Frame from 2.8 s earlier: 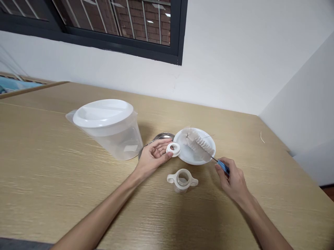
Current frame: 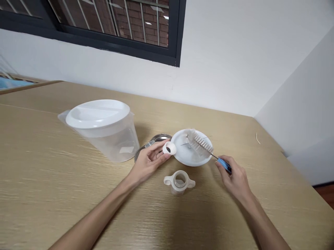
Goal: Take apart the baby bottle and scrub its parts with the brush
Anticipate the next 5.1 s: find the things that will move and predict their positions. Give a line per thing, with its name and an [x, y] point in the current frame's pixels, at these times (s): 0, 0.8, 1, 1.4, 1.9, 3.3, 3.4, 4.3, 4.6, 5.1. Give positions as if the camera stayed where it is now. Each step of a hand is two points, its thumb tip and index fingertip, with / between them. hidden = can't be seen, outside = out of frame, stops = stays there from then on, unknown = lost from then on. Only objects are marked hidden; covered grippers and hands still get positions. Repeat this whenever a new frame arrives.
white bottle collar ring: [169, 149] [168, 149] [169, 149] [169, 150] [166, 142] [164, 146] [159, 142] [153, 154] stops
bottle brush with blue handle: [207, 150] [201, 155] [208, 149] [206, 150] [206, 149] [202, 156] [206, 151] [209, 147] stops
left hand: [172, 155]/[171, 142] [166, 148]/[172, 145] [165, 147]/[172, 145] [166, 149]/[173, 146] [162, 140]/[166, 139] [159, 145]/[164, 140] [155, 143]/[157, 135] [156, 157]/[158, 149] [155, 157]/[155, 152] [158, 157]/[156, 153]
right hand: [218, 164]/[218, 161] [215, 168]/[212, 162] [218, 165]/[218, 160] [217, 166]/[218, 160] [218, 163]/[218, 159] [213, 170]/[213, 163] [215, 167]/[217, 161] stops

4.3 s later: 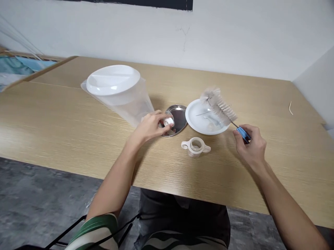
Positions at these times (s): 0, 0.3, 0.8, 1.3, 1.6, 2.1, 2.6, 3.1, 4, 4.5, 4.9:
white bottle collar ring: [169, 122] [168, 124] [170, 123] [177, 122] [177, 120] stops
bottle brush with blue handle: [226, 115] [226, 117] [224, 117] [221, 118] [221, 118] [219, 120] [231, 112] [242, 105] [240, 105] [229, 111] [226, 113]
clear silicone bottle nipple: hidden hidden hidden hidden hidden hidden hidden hidden [204, 118] [189, 108] [185, 112]
left hand: [172, 124]/[172, 118] [171, 125]/[170, 121] [174, 124]/[172, 122] [178, 124]/[177, 119] [178, 123]/[175, 117] [177, 122]/[176, 120] [175, 115]/[175, 116] [206, 120]/[204, 121] [206, 117]/[204, 117] [189, 102]/[191, 102] [186, 111]/[185, 108]
right hand: [234, 133]/[240, 128] [234, 134]/[239, 128] [233, 134]/[237, 128] [232, 134]/[236, 129] [231, 135]/[235, 129] [231, 135]/[234, 130] [239, 129]/[244, 125] [250, 124]/[250, 122] [249, 125]/[248, 122] [241, 129]/[240, 126] [238, 131]/[240, 127]

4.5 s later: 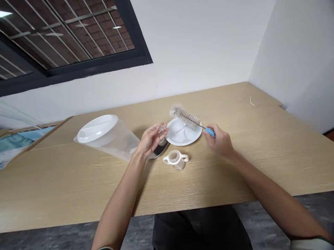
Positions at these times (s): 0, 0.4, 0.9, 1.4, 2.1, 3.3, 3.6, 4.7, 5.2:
bottle brush with blue handle: [192, 122] [191, 124] [190, 128] [192, 129] [190, 134] [192, 132] [193, 129] [191, 129] [188, 133]
clear silicone bottle nipple: [162, 129] [157, 134] [160, 136] [164, 138] [162, 136] [164, 137] [164, 137] [160, 137] [158, 136]
left hand: [160, 125]/[163, 124] [155, 133]/[158, 131] [165, 142]/[154, 132] [163, 140]/[155, 133] [167, 141]/[156, 132] [166, 143]/[157, 133] [166, 144]/[161, 135] [158, 136]/[157, 139] [155, 136]/[154, 139]
right hand: [205, 132]/[206, 130] [204, 135]/[206, 131] [202, 139]/[203, 133] [204, 138]/[204, 134] [202, 140]/[203, 136] [204, 138]/[204, 135] [205, 137]/[205, 133] [204, 139]/[202, 135] [205, 139]/[201, 137]

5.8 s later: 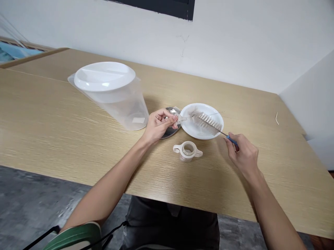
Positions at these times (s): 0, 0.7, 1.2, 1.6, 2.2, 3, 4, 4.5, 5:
left hand: [180, 119]/[174, 121] [182, 120]/[176, 122] [183, 121]/[176, 123] [181, 118]/[180, 114] [183, 122]/[182, 109] [182, 121]/[179, 112] [183, 121]/[183, 111] stops

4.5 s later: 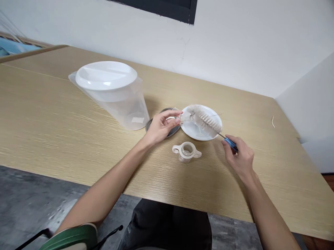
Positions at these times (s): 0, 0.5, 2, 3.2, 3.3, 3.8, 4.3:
bottle brush with blue handle: [211, 127] [214, 125] [209, 127] [220, 124] [217, 125] [206, 130] [207, 127]
left hand: [182, 120]/[182, 114] [183, 121]/[182, 114] [184, 121]/[181, 121] [185, 121]/[181, 121] [184, 121]/[181, 120] [183, 119]/[178, 119] [181, 116]/[177, 119]
right hand: [224, 143]/[225, 138] [226, 141]/[227, 137] [223, 143]/[224, 140] [229, 140]/[233, 136] [226, 142]/[230, 138] [223, 144]/[225, 140] [224, 143]/[225, 141]

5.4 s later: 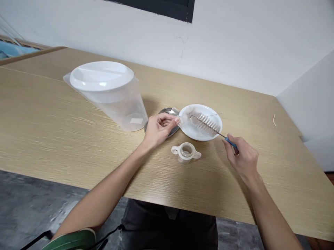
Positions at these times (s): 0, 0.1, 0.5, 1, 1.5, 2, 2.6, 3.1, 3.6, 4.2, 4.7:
bottle brush with blue handle: [210, 127] [218, 125] [220, 125] [223, 124] [219, 126] [205, 129] [215, 126] [213, 127] [206, 129] [225, 121] [220, 124]
clear silicone bottle nipple: [181, 121] [182, 121] [183, 121] [181, 119] [178, 113] [178, 118] [175, 112] [171, 109] [175, 115] [182, 117] [180, 116]
left hand: [181, 120]/[178, 120] [182, 120]/[178, 121] [182, 122]/[179, 122] [181, 118]/[177, 119] [177, 113]/[177, 115] [179, 118]/[177, 119] [174, 114]/[171, 116] [170, 109]/[168, 113] [178, 118]/[174, 120] [180, 119]/[178, 116] [180, 121]/[176, 114]
right hand: [225, 142]/[226, 140] [229, 141]/[232, 138] [230, 140]/[233, 137] [231, 139]/[235, 136] [229, 143]/[235, 139] [222, 146]/[222, 142] [225, 143]/[229, 141] [224, 143]/[226, 140] [220, 146]/[222, 145] [231, 142]/[238, 138] [229, 142]/[233, 138]

